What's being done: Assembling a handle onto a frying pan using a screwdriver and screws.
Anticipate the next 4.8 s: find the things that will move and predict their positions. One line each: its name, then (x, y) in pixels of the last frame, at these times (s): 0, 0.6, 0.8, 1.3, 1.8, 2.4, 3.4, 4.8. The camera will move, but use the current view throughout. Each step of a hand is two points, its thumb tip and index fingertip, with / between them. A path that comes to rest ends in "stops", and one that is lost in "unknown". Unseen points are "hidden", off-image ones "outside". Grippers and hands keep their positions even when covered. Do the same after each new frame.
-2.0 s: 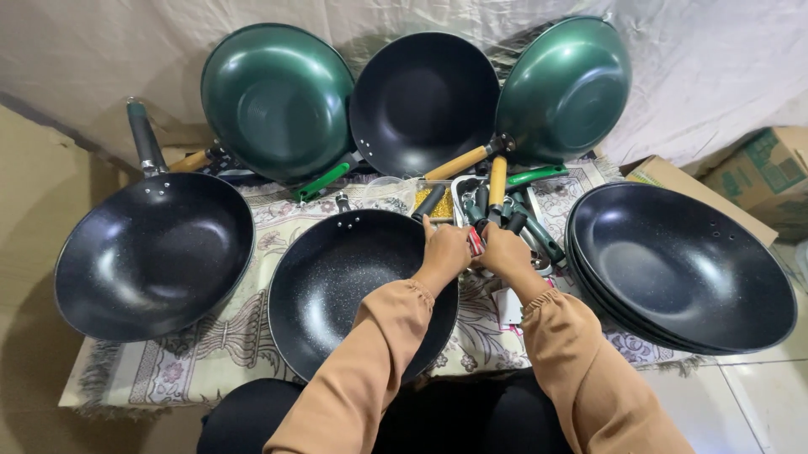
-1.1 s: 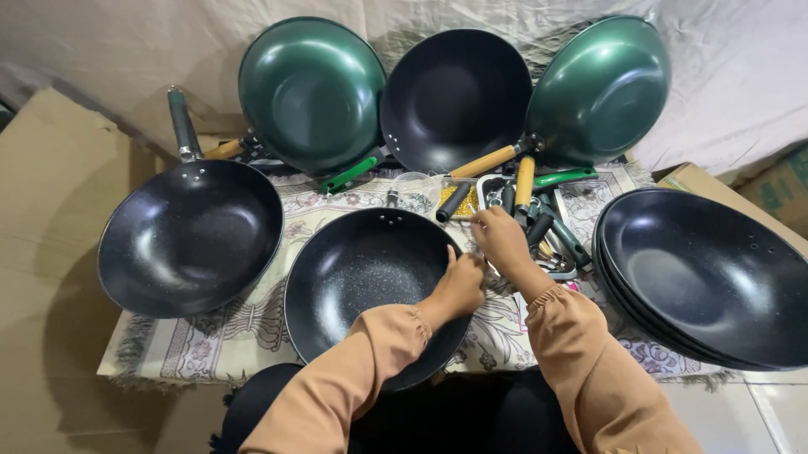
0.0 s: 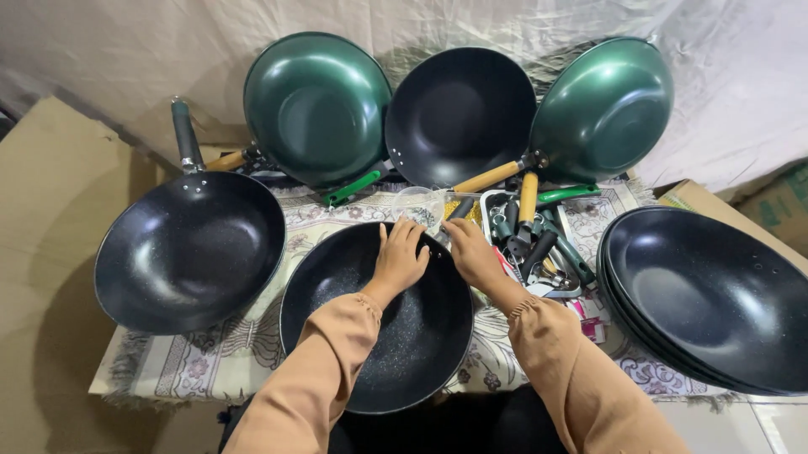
black pan handle grip: (460, 211) (460, 211) (460, 211) (460, 211) (460, 211) (460, 211) (460, 211) (478, 197)
left hand: (428, 250)/(425, 229) (468, 276)/(454, 258) (472, 277)/(457, 255) (470, 273)/(461, 264) (476, 274)/(464, 265) (486, 251)/(480, 242) (497, 244)/(503, 221) (463, 212)/(462, 201)
right hand: (452, 241)/(440, 222) (456, 261)/(463, 260) (468, 248)/(469, 251) (468, 257)/(467, 254) (473, 258)/(472, 256) (514, 240)/(514, 236) (514, 236)/(517, 234) (510, 223)/(518, 218)

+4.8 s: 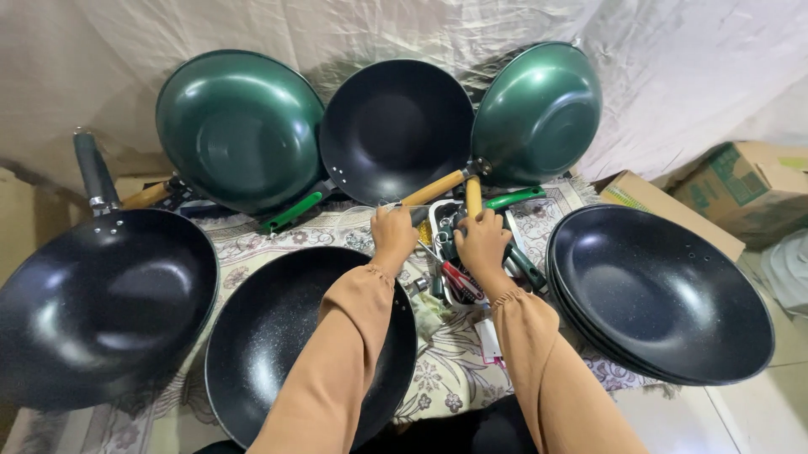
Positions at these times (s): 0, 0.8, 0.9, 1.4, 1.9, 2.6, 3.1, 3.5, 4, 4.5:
black pan handle grip: (415, 216) (432, 224) (436, 230) (443, 235) (444, 244) (442, 248) (443, 249) (439, 252) (435, 259) (434, 264)
left hand: (409, 228)/(407, 217) (411, 271)/(402, 238) (415, 280)/(407, 247) (419, 293)/(413, 277) (410, 285)/(404, 269) (408, 283)/(406, 267) (409, 283)/(406, 267) (409, 285)/(407, 268) (412, 290)/(405, 257) (418, 285)/(407, 271)
right hand: (456, 234)/(462, 228) (419, 243)/(433, 233) (432, 243)/(442, 235) (442, 241)/(465, 209) (434, 254)/(471, 215) (429, 252)/(471, 221) (430, 253)/(470, 223) (430, 258)/(468, 223) (434, 242)/(465, 227) (453, 230)/(464, 237)

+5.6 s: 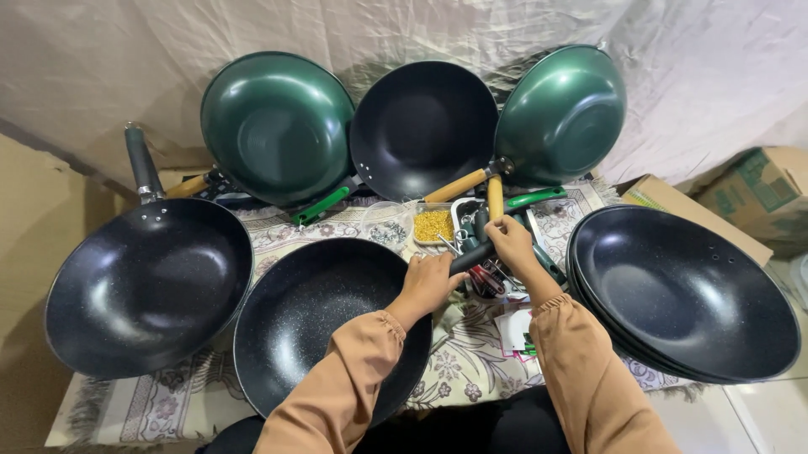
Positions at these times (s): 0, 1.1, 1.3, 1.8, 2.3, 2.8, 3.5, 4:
ring bolt with green end cap: hidden hidden hidden hidden hidden hidden (519, 178) (463, 237)
left hand: (466, 275)/(450, 265) (462, 283)/(452, 270) (461, 284)/(452, 271) (455, 249)/(449, 249) (463, 245)/(464, 229) (464, 241)/(468, 229) (491, 224)/(495, 214) (444, 253)/(448, 246)
right hand: (485, 229)/(486, 228) (480, 246)/(486, 246) (483, 245)/(487, 245) (483, 231)/(485, 230) (478, 245)/(480, 238) (477, 246)/(480, 236) (522, 175)/(532, 165) (497, 210)/(498, 215)

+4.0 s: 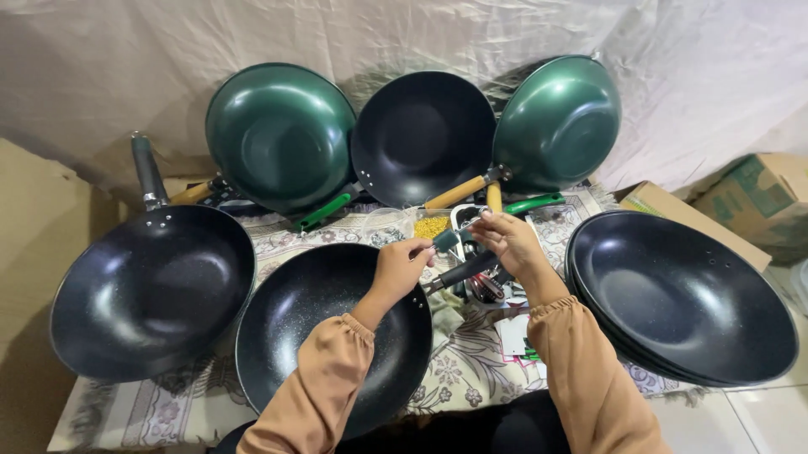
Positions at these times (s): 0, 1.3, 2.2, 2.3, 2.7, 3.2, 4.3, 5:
ring bolt with green end cap: (451, 238) (551, 208) (509, 227) (505, 231) (500, 236) stops
left hand: (432, 254)/(436, 247) (460, 262)/(460, 245) (454, 283)/(439, 271) (453, 282)/(438, 270) (452, 280)/(436, 271) (452, 280)/(436, 271) (494, 254)/(477, 240) (495, 254)/(478, 242)
right hand: (484, 211)/(486, 216) (574, 191)/(581, 188) (519, 208)/(520, 206) (513, 213)/(514, 209) (502, 228)/(503, 214) (491, 230)/(504, 213) (513, 229)/(504, 219) (531, 209)/(524, 206)

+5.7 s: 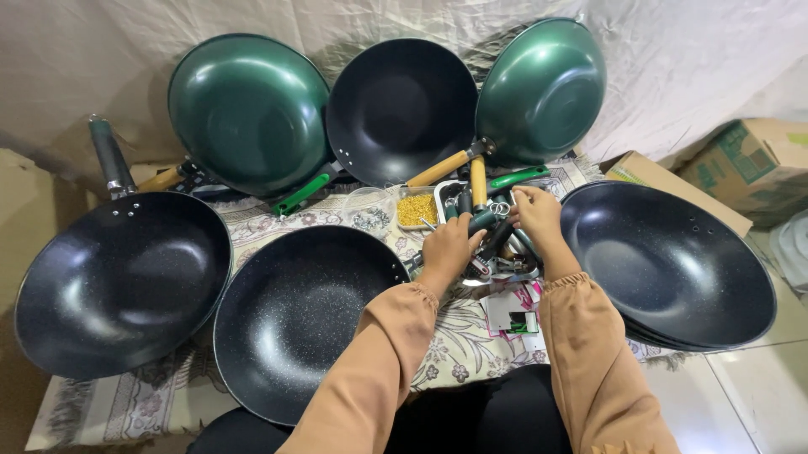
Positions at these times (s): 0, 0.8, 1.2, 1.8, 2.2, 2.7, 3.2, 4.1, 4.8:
right hand: (518, 194)/(513, 190) (508, 197)/(498, 191) (506, 193)/(500, 182) (505, 197)/(496, 183) (510, 196)/(501, 190) (501, 201)/(494, 196) (499, 199)/(491, 192) (507, 198)/(498, 188) (510, 204)/(501, 192)

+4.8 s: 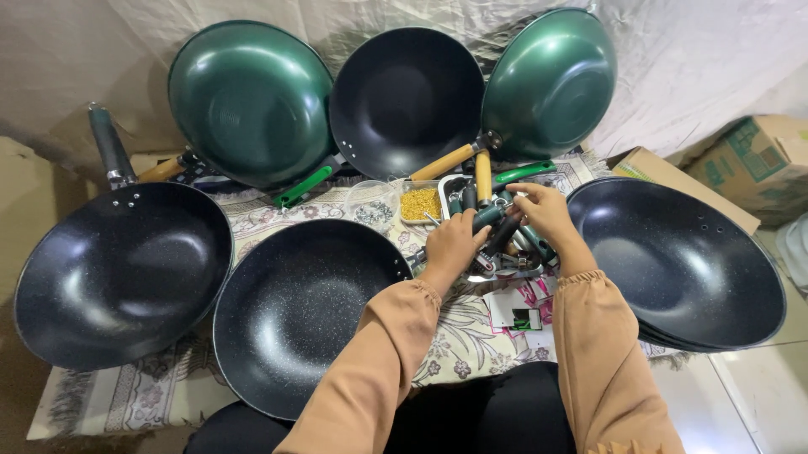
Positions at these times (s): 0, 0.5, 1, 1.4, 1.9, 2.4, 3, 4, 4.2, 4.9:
right hand: (518, 200)/(508, 187) (516, 197)/(513, 188) (513, 203)/(514, 196) (523, 196)/(515, 186) (517, 202)/(519, 187) (510, 204)/(513, 197) (506, 194)/(508, 202) (509, 191)/(512, 211) (514, 186)/(511, 211) (509, 192)/(516, 217)

